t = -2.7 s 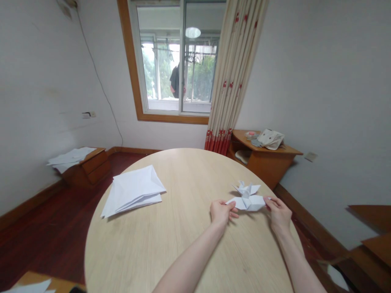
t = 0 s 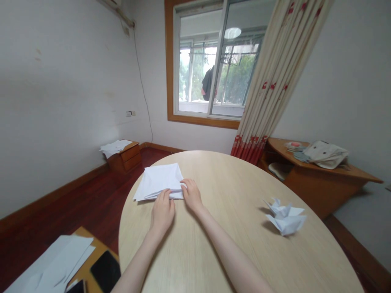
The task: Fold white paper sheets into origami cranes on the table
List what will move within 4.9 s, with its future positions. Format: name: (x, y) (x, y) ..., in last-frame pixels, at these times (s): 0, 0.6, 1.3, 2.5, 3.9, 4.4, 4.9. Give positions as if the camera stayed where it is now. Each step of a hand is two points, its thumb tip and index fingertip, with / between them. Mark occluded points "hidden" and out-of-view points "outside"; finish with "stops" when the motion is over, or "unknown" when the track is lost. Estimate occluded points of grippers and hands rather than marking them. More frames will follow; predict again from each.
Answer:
square white paper sheet: (161, 178) (162, 180) (169, 178) (206, 207) (211, 213) (212, 214) (214, 222)
left hand: (171, 200)/(174, 192) (167, 204)/(168, 196) (168, 204)/(170, 196) (191, 232)/(197, 216) (197, 234)/(203, 226) (194, 236)/(200, 221) (192, 219)/(189, 220)
right hand: (183, 185)/(178, 183) (173, 190)/(170, 190) (186, 183)/(182, 183) (218, 230)/(214, 230) (236, 245)/(219, 226) (235, 231)/(227, 227) (237, 223)/(245, 234)

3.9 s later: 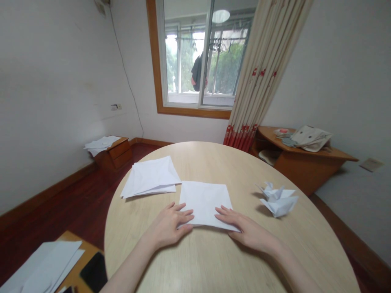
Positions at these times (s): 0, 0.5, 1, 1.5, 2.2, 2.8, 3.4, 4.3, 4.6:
square white paper sheet: (205, 203) (206, 204) (208, 212) (210, 217) (208, 225) (209, 213) stops
left hand: (191, 226)/(197, 217) (188, 228)/(194, 212) (185, 211)/(183, 212) (187, 210)/(179, 189) (203, 226)/(204, 210) (206, 218)/(207, 204) (209, 226)/(208, 203) (192, 227)/(200, 203) (188, 225)/(197, 202)
right hand: (231, 232)/(213, 215) (230, 219)/(221, 215) (232, 210)/(240, 220) (232, 205)/(232, 191) (216, 221)/(206, 210) (210, 220)/(207, 204) (212, 226)/(208, 203) (223, 230)/(217, 207) (232, 232)/(226, 205)

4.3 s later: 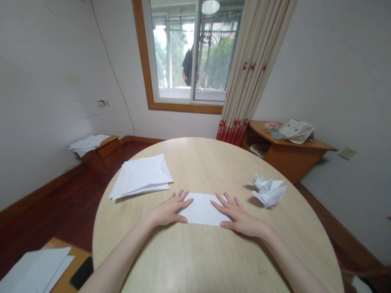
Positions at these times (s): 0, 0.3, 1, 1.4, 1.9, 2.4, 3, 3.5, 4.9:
square white paper sheet: (203, 208) (204, 209) (205, 208) (205, 208) (204, 208) (204, 208) (205, 206) (206, 203) (208, 221)
left hand: (187, 223)/(194, 199) (182, 222)/(190, 198) (188, 221)/(190, 198) (196, 214)/(193, 193) (200, 223)/(196, 192) (200, 222)/(196, 190) (199, 216)/(197, 185) (194, 207)/(197, 198) (198, 219)/(195, 216)
right hand: (217, 224)/(211, 202) (226, 225)/(219, 199) (231, 225)/(222, 196) (222, 219)/(221, 194) (214, 210)/(212, 192) (215, 208)/(212, 189) (216, 205)/(215, 184) (223, 207)/(213, 193) (207, 227)/(200, 210)

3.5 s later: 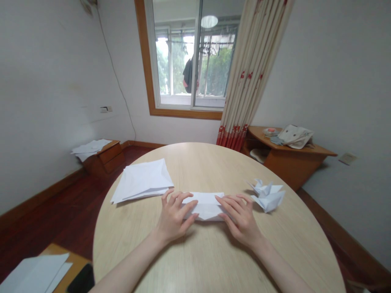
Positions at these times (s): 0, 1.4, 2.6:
square white paper sheet: (206, 208) (208, 227) (205, 221)
left hand: (195, 211)/(197, 202) (198, 224)/(196, 221) (190, 214)/(199, 209)
right hand: (223, 211)/(213, 197) (208, 232)/(200, 215) (211, 225)/(202, 214)

